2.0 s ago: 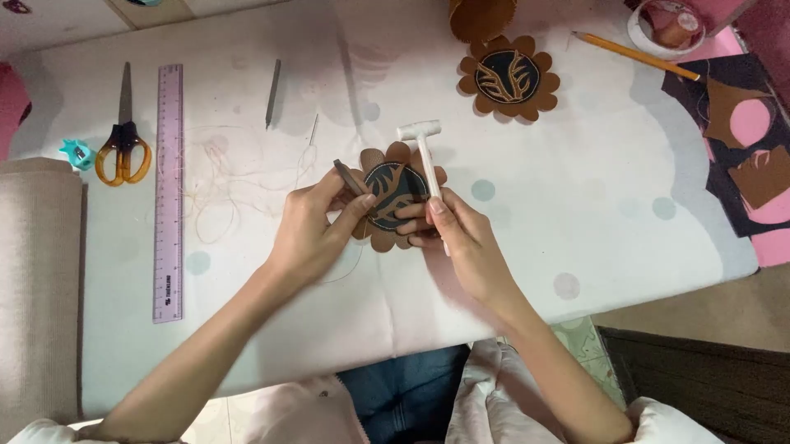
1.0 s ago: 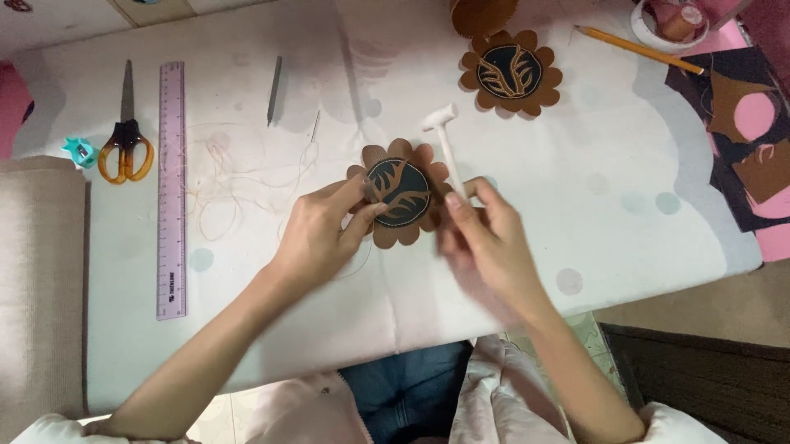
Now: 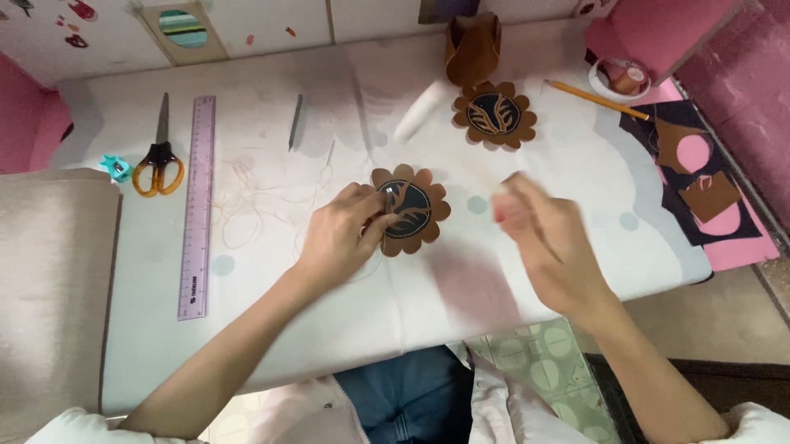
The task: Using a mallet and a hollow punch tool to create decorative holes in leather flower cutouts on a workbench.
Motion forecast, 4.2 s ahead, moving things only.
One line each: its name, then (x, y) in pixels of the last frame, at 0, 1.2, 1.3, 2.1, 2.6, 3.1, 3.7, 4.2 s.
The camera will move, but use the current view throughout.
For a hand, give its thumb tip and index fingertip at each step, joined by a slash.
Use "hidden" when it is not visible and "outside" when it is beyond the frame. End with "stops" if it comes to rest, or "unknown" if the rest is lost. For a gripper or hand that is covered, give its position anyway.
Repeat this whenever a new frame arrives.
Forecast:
white mallet: (451, 138) (431, 191) (441, 173) (608, 49) (434, 190) (482, 137) (446, 229) (549, 77)
right hand: (507, 193)/(498, 222) (524, 226)/(514, 203) (517, 221)/(521, 223) (627, 171)/(615, 168) (530, 224)/(531, 196) (544, 220)/(556, 227) (509, 235)/(525, 231) (558, 191)/(559, 229)

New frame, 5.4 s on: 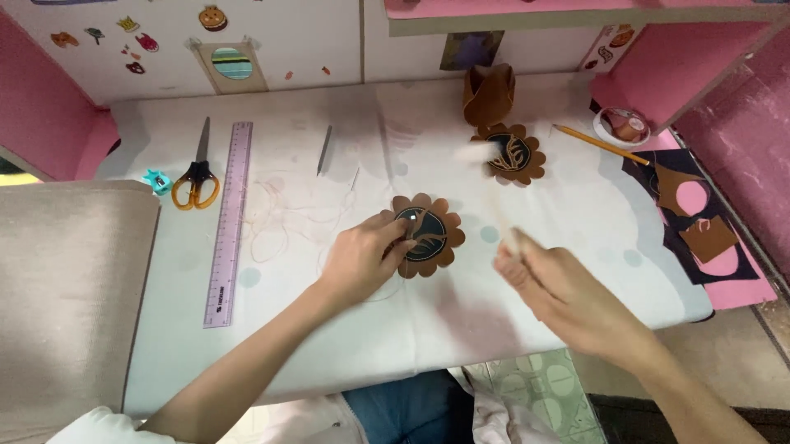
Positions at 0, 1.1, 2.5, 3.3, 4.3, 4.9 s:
white mallet: (494, 191) (447, 242) (447, 171) (485, 172) (396, 167) (394, 168)
metal punch tool: (411, 223) hidden (398, 212) (397, 214) (385, 208) (386, 201)
brown leather flower cutout with black center: (422, 236) (422, 236) (422, 236) (422, 236) (407, 213) (408, 213)
left hand: (408, 242)/(403, 236) (408, 245)/(405, 238) (398, 231)/(393, 228) (396, 234)/(394, 224) (387, 230)/(375, 238) (389, 226)/(381, 231)
right hand: (508, 247)/(520, 283) (509, 270)/(524, 291) (499, 230)/(504, 247) (513, 237)/(515, 248) (401, 238)/(416, 215) (404, 236)/(418, 216)

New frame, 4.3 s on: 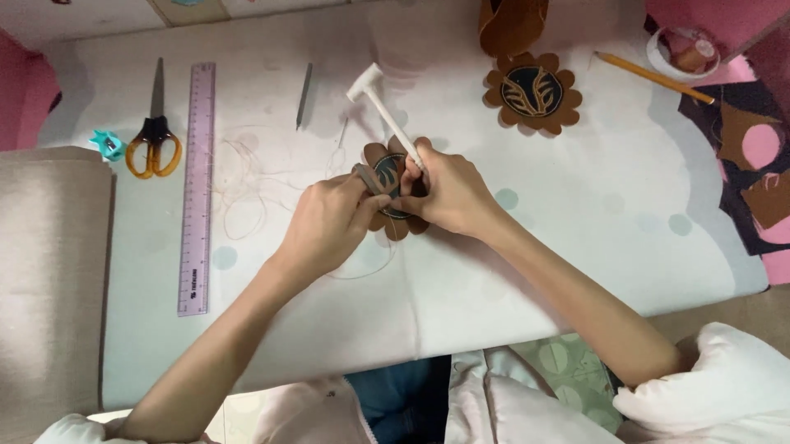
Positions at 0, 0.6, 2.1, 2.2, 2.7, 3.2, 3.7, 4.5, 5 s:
white mallet: (388, 117) (385, 119) (387, 122) (388, 121) (390, 119) (387, 121) (385, 121) (385, 122) (442, 71)
metal punch tool: (369, 180) (361, 175) (297, 89) (318, 102) stops
metal punch tool: (304, 96) (304, 96) (304, 96) (304, 96) (299, 94) (346, 161) (355, 175) (370, 178) (383, 170)
left hand: (380, 198)/(366, 207) (381, 193)/(372, 199) (302, 128)/(298, 105) (312, 96)/(292, 73) (301, 95)/(304, 106) (372, 176)/(371, 168) (371, 186)/(374, 181) (385, 197)/(381, 189) (393, 191)/(378, 196)
right hand: (396, 207)/(414, 179) (400, 204)/(417, 180) (405, 204)/(421, 181) (409, 204)/(425, 180) (408, 202)/(427, 179) (406, 202)/(419, 179) (394, 205)/(417, 178) (392, 204)/(417, 181) (483, 120)/(486, 169)

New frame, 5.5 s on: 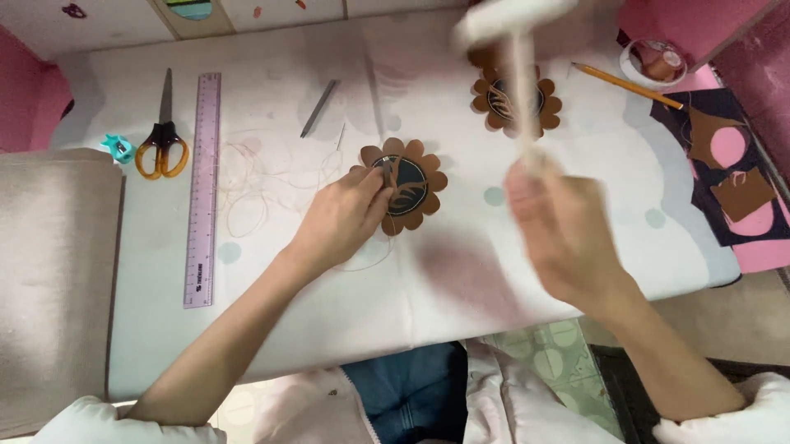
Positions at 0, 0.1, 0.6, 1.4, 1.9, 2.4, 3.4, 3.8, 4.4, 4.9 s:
white mallet: (523, 74) (432, 164) (630, 43) (488, 69) (434, 161) (626, 56) (433, 224) (463, 107) (519, 81) (484, 96)
left hand: (384, 191)/(376, 196) (384, 193)/(379, 194) (383, 189)/(373, 201) (386, 192)/(384, 187) (383, 189)/(380, 192) (382, 191)/(381, 190) (386, 193)/(387, 185) (388, 195)/(387, 182) (389, 202)/(382, 188) (387, 201)/(379, 199)
right hand: (504, 188)/(517, 216) (481, 202)/(507, 221) (568, 168)/(560, 173) (523, 165)/(537, 203) (505, 196)/(517, 203) (540, 187)/(543, 207) (500, 216)/(536, 238) (485, 187)/(515, 221) (514, 177)/(528, 199) (521, 168)/(527, 180)

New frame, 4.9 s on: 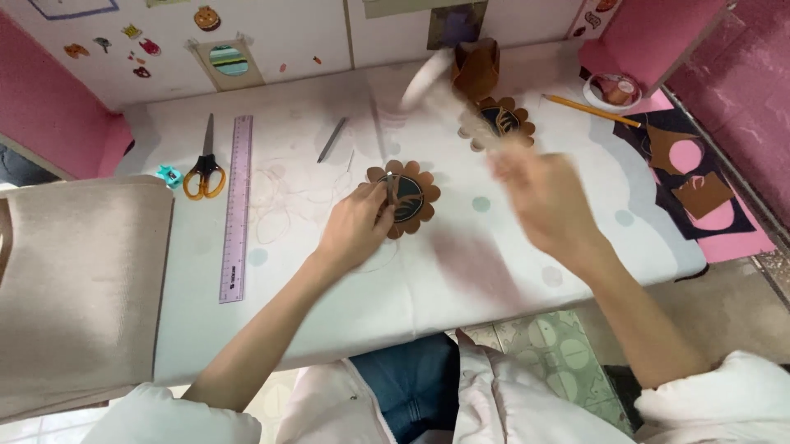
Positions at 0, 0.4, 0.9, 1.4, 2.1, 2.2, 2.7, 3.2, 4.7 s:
white mallet: (459, 111) (517, 81) (402, 140) (389, 145) stops
metal punch tool: (391, 187) (391, 186) (384, 186) (377, 186) (370, 181) (369, 180) (370, 181) (370, 182) (379, 188)
right hand: (491, 162)/(499, 173) (503, 160)/(509, 180) (410, 198)/(423, 190) (394, 210)/(408, 193) stops

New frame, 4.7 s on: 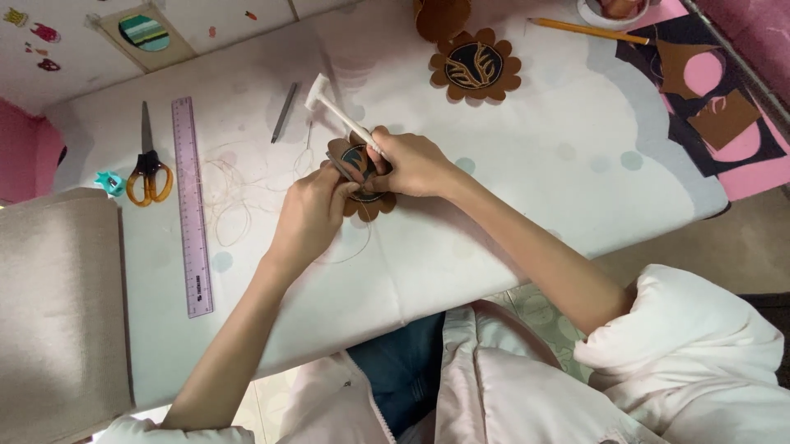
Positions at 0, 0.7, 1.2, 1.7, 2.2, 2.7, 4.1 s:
white mallet: (343, 117) (400, 51) (378, 112) (390, 167) (425, 41) (411, 53) (379, 179)
left hand: (357, 183)/(348, 188) (363, 180)/(347, 186) (363, 183)/(350, 177) (361, 186)/(353, 169) stops
right hand: (368, 189)/(379, 165) (438, 148)/(469, 176) (454, 147)/(469, 160) (451, 161)/(448, 167) (444, 159)/(450, 188) (454, 154)/(474, 160) (447, 195)/(470, 203)

